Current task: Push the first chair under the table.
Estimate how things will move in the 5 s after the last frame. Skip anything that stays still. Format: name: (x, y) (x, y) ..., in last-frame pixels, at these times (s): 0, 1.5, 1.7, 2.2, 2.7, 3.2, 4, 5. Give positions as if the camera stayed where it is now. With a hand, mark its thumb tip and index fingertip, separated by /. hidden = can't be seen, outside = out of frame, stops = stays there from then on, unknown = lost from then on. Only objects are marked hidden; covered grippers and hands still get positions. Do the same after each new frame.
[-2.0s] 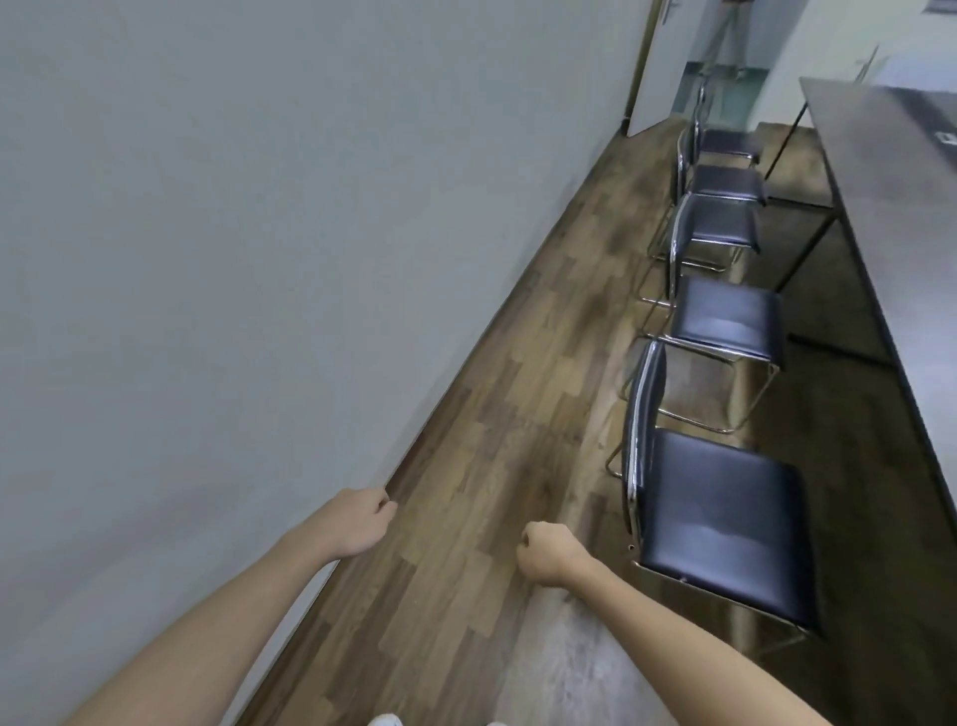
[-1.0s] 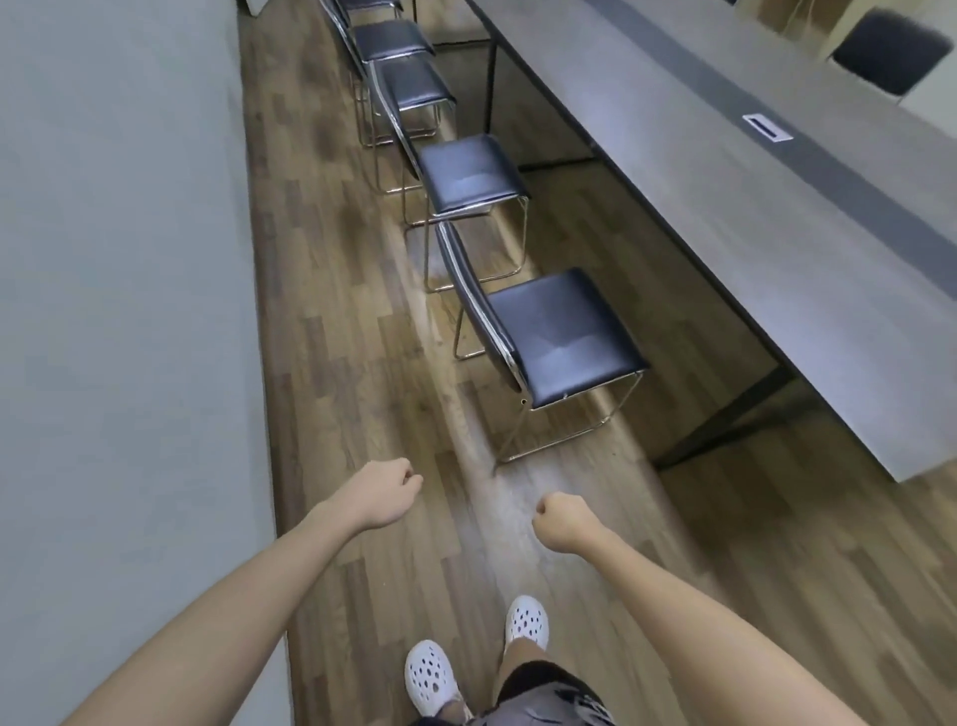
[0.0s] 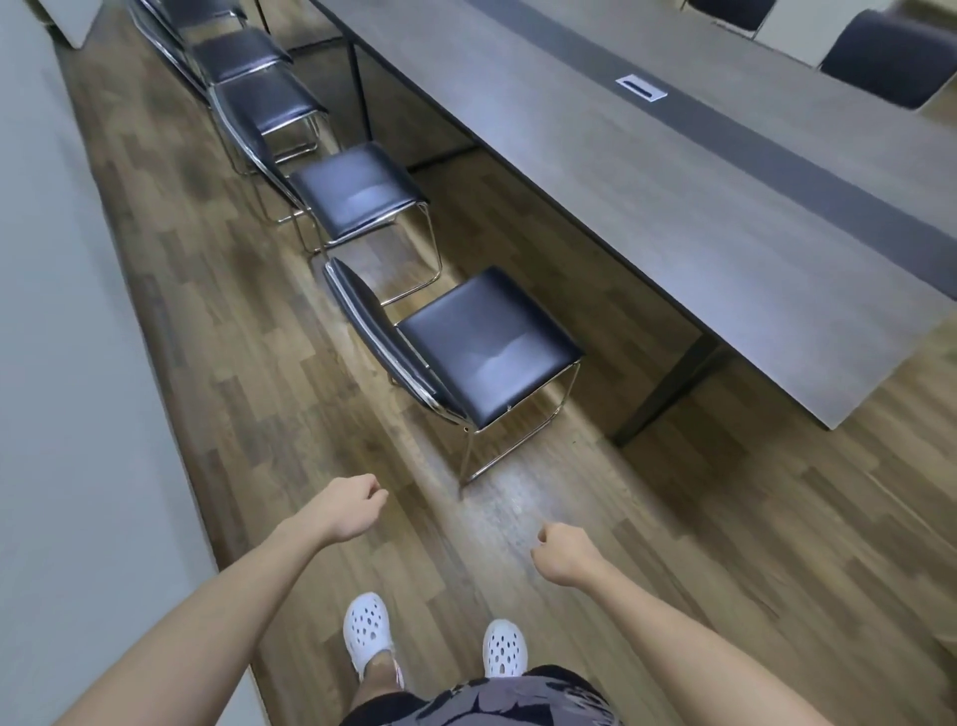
black chair with chrome frame: (471, 352) (471, 352) (471, 352) (471, 352) (474, 351) (477, 355) (477, 352) (496, 344)
left hand: (380, 486)/(373, 502) (329, 342)/(325, 352) (333, 319)/(332, 325) (337, 294)/(349, 286) (328, 306)/(355, 286) (343, 313)/(377, 295) (352, 307)/(374, 294) (376, 289)/(403, 274)
right hand: (545, 549)/(552, 553) (452, 423)/(451, 437) (451, 409)/(449, 418) (405, 361)/(421, 373) (392, 375)/(417, 363) (411, 384)/(427, 367) (398, 390)/(411, 372) (435, 363)/(448, 343)

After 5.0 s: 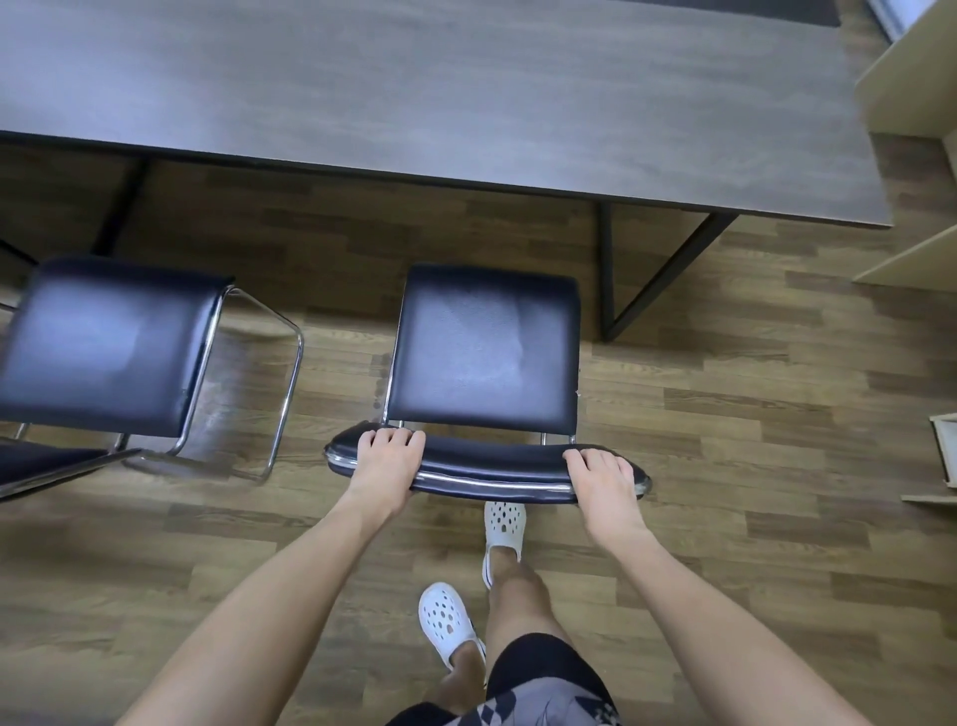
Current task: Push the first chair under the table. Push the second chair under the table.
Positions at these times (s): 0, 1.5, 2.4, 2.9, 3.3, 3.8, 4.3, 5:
black chair with chrome frame: (487, 371) (502, 296) (502, 288) (507, 280) (509, 280) (514, 272) (517, 235) (517, 235)
left hand: (408, 485)/(414, 435) (426, 309)/(446, 235) (434, 253)/(449, 178) (431, 225)/(453, 158) (433, 219)/(454, 155) (440, 227)/(453, 174) (447, 318)/(441, 305) (268, 430)/(261, 414)
right hand: (599, 504)/(572, 464) (614, 314)/(593, 251) (611, 257)/(593, 198) (606, 232)/(588, 173) (604, 233)/(588, 179) (590, 238)/(592, 192) (536, 315)/(530, 301) (378, 396)/(385, 386)

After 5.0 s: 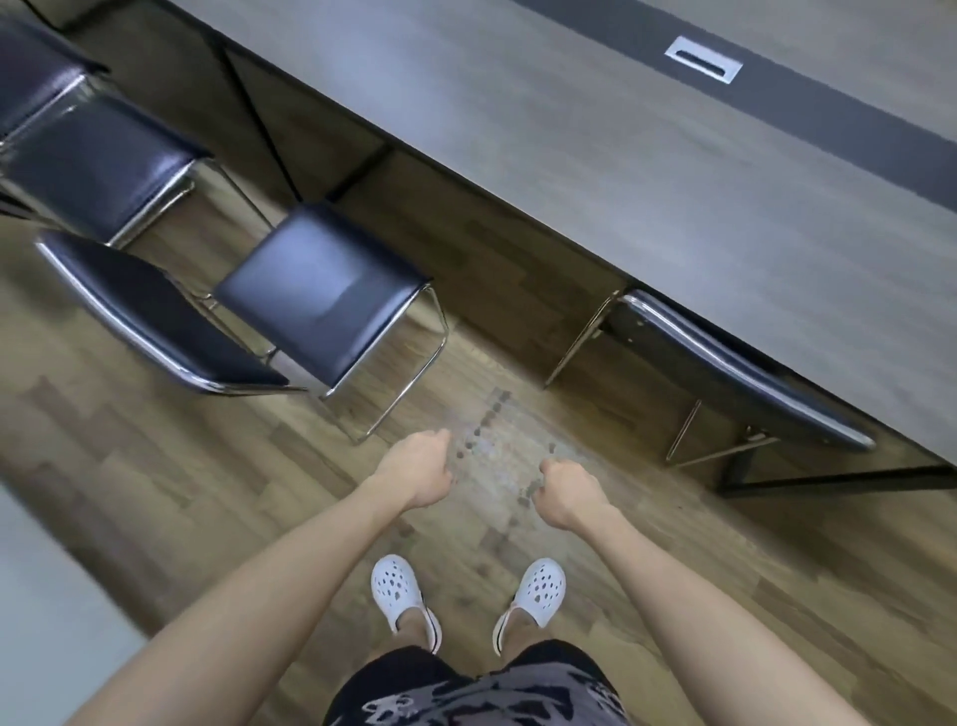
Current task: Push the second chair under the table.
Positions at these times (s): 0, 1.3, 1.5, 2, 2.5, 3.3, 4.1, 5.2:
black chair with chrome frame: (299, 302) (299, 302) (299, 302) (299, 302) (317, 309) (321, 309) (328, 314) (329, 316)
left hand: (445, 467)/(441, 444) (263, 381)/(270, 376) (252, 361)/(258, 359) (193, 330)/(208, 333) (135, 317)/(161, 317) (70, 312)/(126, 289) (71, 284)/(92, 266) (72, 281)/(104, 266)
right hand: (544, 485)/(547, 473) (362, 395)/(370, 396) (351, 381)/(360, 380) (300, 367)/(312, 365) (191, 339)/(222, 351) (180, 370)/(196, 355) stops

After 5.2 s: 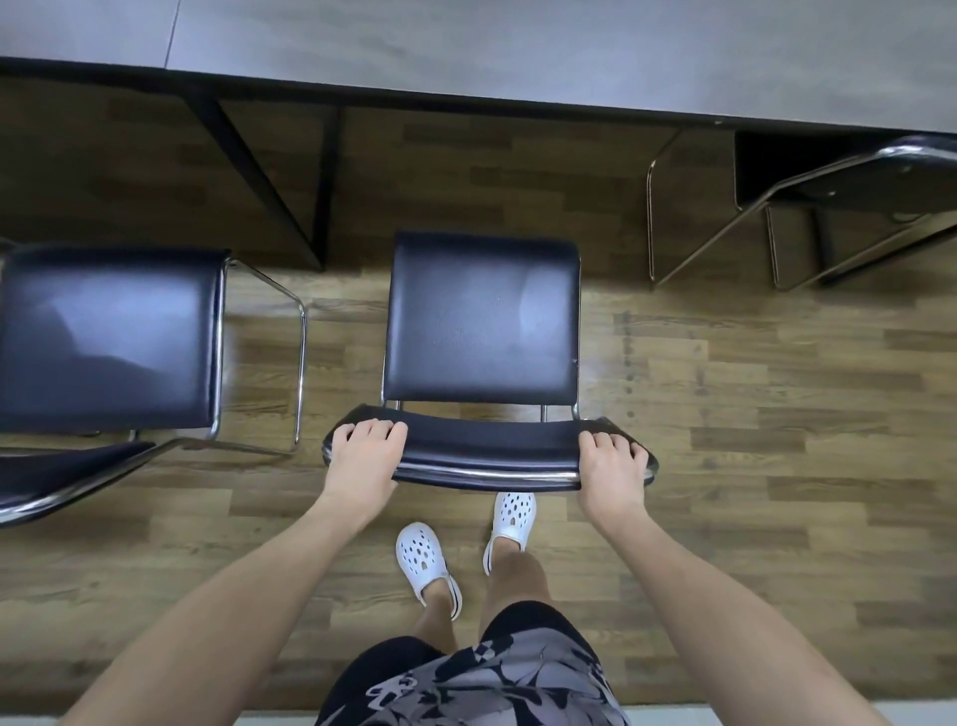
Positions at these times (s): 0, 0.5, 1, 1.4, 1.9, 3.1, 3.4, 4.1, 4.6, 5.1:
black chair with chrome frame: (484, 344) (484, 344) (489, 325) (492, 295) (498, 255) (504, 220) (504, 212) (505, 199) (512, 192) (519, 193)
left hand: (383, 479)/(396, 440) (388, 477)/(397, 433) (394, 451)/(400, 412) (405, 405)/(410, 357) (421, 338)/(420, 293) (426, 229)/(430, 158) (413, 206)/(425, 119) (425, 169)/(431, 78) (422, 141)/(434, 67) (441, 149)/(436, 69)
right hand: (602, 482)/(588, 455) (601, 478)/(587, 453) (607, 448)/(593, 422) (612, 400)/(597, 375) (615, 334)/(603, 308) (623, 216)/(604, 146) (623, 191)/(611, 105) (619, 155)/(605, 71) (619, 137)/(604, 64) (613, 143)/(610, 75)

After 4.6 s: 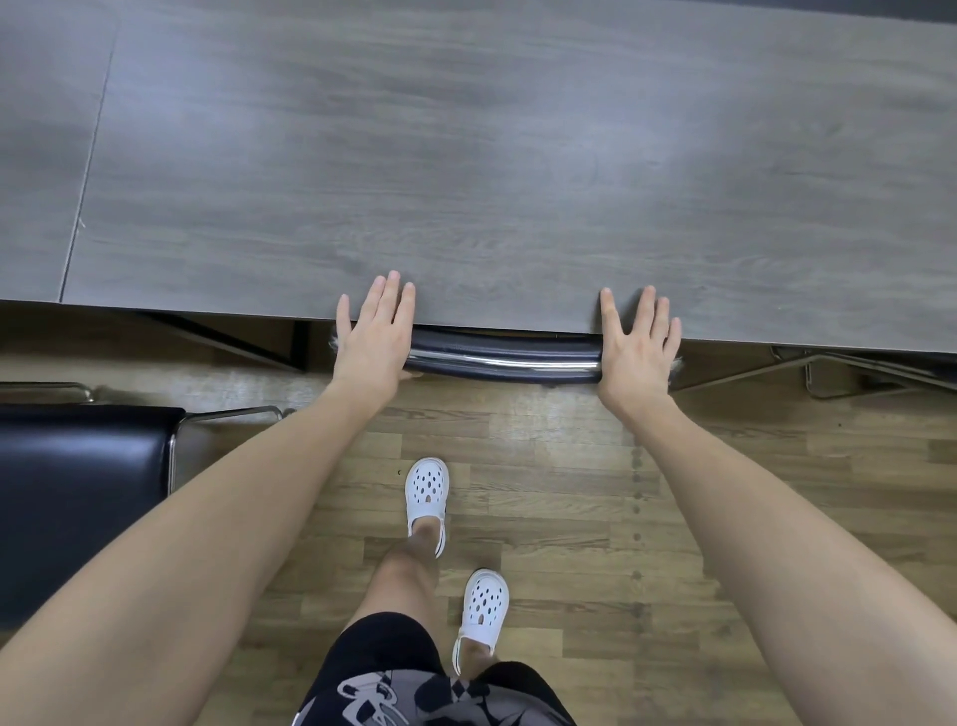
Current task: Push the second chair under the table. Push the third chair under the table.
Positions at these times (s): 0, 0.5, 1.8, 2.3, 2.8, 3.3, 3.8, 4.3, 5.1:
black chair with chrome frame: (504, 353) (503, 357) (109, 476) stops
black chair with chrome frame: (75, 494) (75, 494) (75, 494) (75, 494) (75, 494) (75, 494) (75, 494) (75, 494) (97, 526)
left hand: (384, 368)/(399, 285) (408, 380)/(401, 287) (278, 666)/(287, 617) outside outside outside outside outside outside
right hand: (630, 371)/(615, 286) (622, 380)/(622, 297) (407, 623)/(403, 589) outside/(237, 699) outside outside outside outside outside

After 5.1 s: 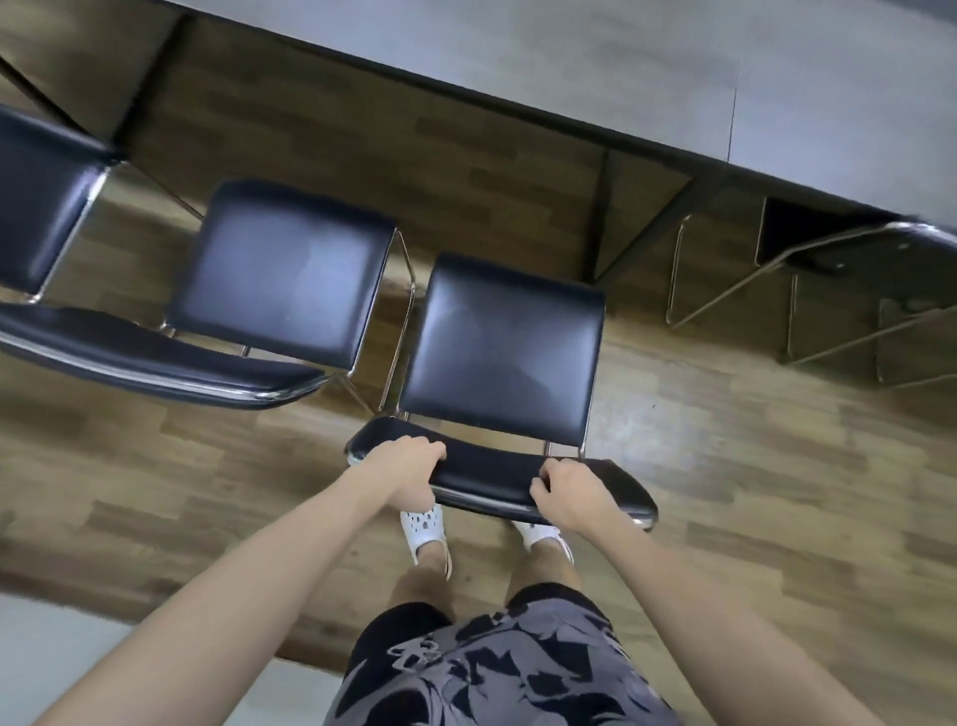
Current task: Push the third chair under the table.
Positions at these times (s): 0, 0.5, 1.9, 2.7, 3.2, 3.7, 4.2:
black chair with chrome frame: (502, 371) (502, 373) (504, 371) (511, 342) (515, 317) (516, 284) (522, 260)
left hand: (417, 491)/(440, 459) (432, 506)/(427, 461) (428, 491)/(429, 457) (444, 444)/(445, 409) (450, 402)/(449, 365) (448, 350)/(449, 315) (453, 312)/(455, 279)
right hand: (539, 477)/(547, 481) (564, 530)/(565, 480) (586, 521)/(574, 484) (599, 470)/(589, 435) (598, 426)/(589, 391) (594, 379)/(584, 344) (597, 344)/(589, 299)

